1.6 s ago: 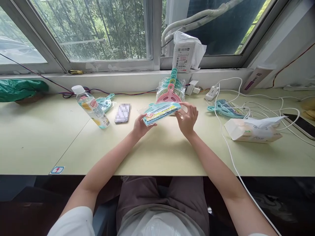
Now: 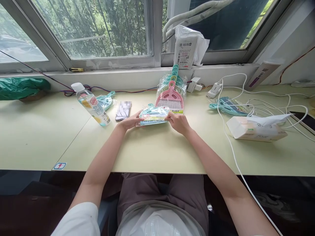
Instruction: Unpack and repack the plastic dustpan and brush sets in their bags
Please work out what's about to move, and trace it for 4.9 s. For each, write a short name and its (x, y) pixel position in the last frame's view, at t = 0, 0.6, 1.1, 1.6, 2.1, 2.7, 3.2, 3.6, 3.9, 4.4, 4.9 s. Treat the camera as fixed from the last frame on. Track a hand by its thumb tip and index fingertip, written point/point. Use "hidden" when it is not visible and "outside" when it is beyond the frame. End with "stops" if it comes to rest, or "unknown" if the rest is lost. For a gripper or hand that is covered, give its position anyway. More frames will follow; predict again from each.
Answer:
light blue dustpan and brush set in bag: (154, 115) (154, 113) (157, 113) (160, 114) (144, 119) (141, 121) (141, 117) (147, 115) (148, 117) (149, 118) (144, 121)
left hand: (145, 120)/(148, 110) (146, 118)/(147, 107) (145, 120)/(145, 103) (154, 124)/(157, 119) (133, 127)/(136, 124) (128, 128)/(130, 129) (129, 123)/(128, 124) (134, 120)/(133, 118) (136, 124)/(137, 122) (139, 127)/(141, 129) (141, 131)/(140, 133)
right hand: (167, 117)/(168, 119) (168, 115)/(168, 118) (170, 112)/(171, 115) (174, 108)/(174, 112) (156, 134)/(153, 125) (156, 125)/(153, 126) (156, 122)/(153, 126) (156, 123)/(153, 125) (158, 122)/(156, 125) (162, 116)/(160, 121) (153, 130)/(149, 123)

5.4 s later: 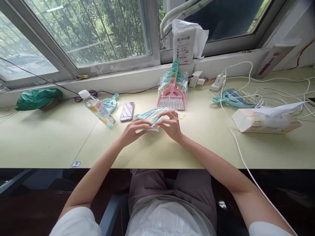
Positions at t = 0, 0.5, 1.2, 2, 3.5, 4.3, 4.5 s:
light blue dustpan and brush set in bag: (150, 117) (156, 119) (152, 120) (146, 119) (166, 100) (175, 99) (174, 99)
yellow printed label card: (181, 117) (181, 117) (181, 117) (181, 117) (178, 113) (217, 95) (219, 94)
left hand: (149, 132)/(153, 129) (148, 130)/(153, 130) (152, 137)/(152, 137) (138, 129)/(136, 132) (156, 109)/(156, 107) (165, 109)/(164, 108) (165, 108)/(162, 108)
right hand: (156, 122)/(155, 125) (156, 122)/(155, 124) (154, 128)/(156, 130) (159, 120)/(159, 123) (181, 114)/(182, 104) (216, 96)/(217, 97) (219, 89)/(215, 91)

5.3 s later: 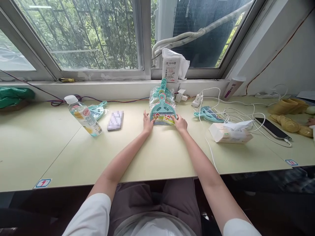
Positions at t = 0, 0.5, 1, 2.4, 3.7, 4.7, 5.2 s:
light blue dustpan and brush set in bag: (163, 113) (165, 113) (174, 114) (189, 116) stops
pink dustpan and brush set in bag: hidden hidden (162, 117) (164, 118) (164, 115) (163, 124) (160, 131)
yellow printed label card: (170, 119) (171, 120) (183, 118) (164, 130) (165, 119) (162, 138) (163, 145)
left hand: (153, 119)/(146, 110) (156, 121)/(154, 114) (158, 118)/(157, 115) (157, 121)/(160, 117) (164, 128)/(165, 130) (159, 137)/(158, 136) (152, 145)/(155, 146)
right hand: (172, 116)/(175, 117) (173, 116)/(177, 114) (186, 115)/(187, 113) (166, 115)/(165, 118) (167, 130)/(166, 119) (172, 133)/(167, 131) (175, 145)/(169, 143)

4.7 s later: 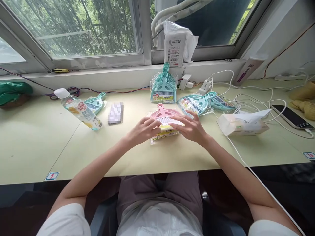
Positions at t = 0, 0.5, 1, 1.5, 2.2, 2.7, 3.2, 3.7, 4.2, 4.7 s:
pink dustpan and brush set in bag: (165, 119) (162, 127) (163, 125) (162, 127) (162, 121) (162, 121) (161, 122) (160, 124) stops
yellow printed label card: (164, 133) (165, 140) (165, 140) (168, 144) (163, 137) (164, 140) (163, 145) (164, 164) (157, 142) (158, 136)
left hand: (161, 132)/(160, 131) (153, 140)/(157, 142) (157, 136)/(155, 138) (159, 149)/(163, 148) (156, 135)/(157, 135) (156, 136)/(159, 134) (154, 133)/(152, 135) (150, 132)/(150, 133) (150, 132)/(149, 132) (150, 136)/(154, 135)
right hand: (175, 127)/(169, 125) (178, 140)/(172, 137) (176, 138)/(176, 134) (176, 148)/(172, 138) (171, 149)/(166, 136) (172, 144)/(166, 137) (176, 150)/(166, 144) (169, 182)/(163, 166) (166, 146)/(156, 144) (162, 138)/(155, 132)

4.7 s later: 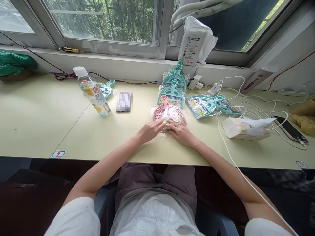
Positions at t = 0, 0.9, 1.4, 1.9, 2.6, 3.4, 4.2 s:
pink dustpan and brush set in bag: (168, 115) (168, 115) (167, 115) (166, 114) (174, 108) (186, 103) (184, 105)
yellow printed label card: (167, 128) (169, 120) (167, 118) (166, 116) (174, 114) (185, 106) (183, 108)
green dustpan and brush set in bag: hidden hidden hidden hidden (168, 129) (168, 120) (169, 120)
left hand: (160, 127)/(163, 126) (160, 126)/(161, 129) (157, 122)/(157, 122) (153, 119)/(155, 113) (159, 115)/(159, 105) (160, 131)/(160, 132) (163, 128)/(165, 130)
right hand: (170, 131)/(164, 124) (181, 126)/(177, 125) (177, 121)/(175, 122) (175, 119)/(177, 106) (186, 115)/(184, 104) (195, 110)/(196, 105) (193, 112)/(194, 107)

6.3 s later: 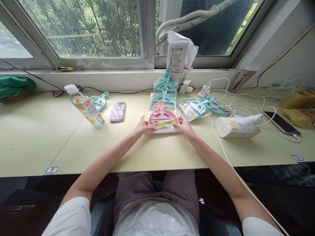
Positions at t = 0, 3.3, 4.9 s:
light blue dustpan and brush set in bag: (194, 108) (194, 108) (178, 109)
pink dustpan and brush set in bag: (162, 120) (159, 88) (159, 87)
yellow printed label card: (162, 123) (158, 94) hidden
stack of teal bagged dustpan sets: (165, 92) (155, 76) (157, 76)
left hand: (158, 130)/(150, 117) (150, 85)/(149, 85) (155, 93)/(157, 88)

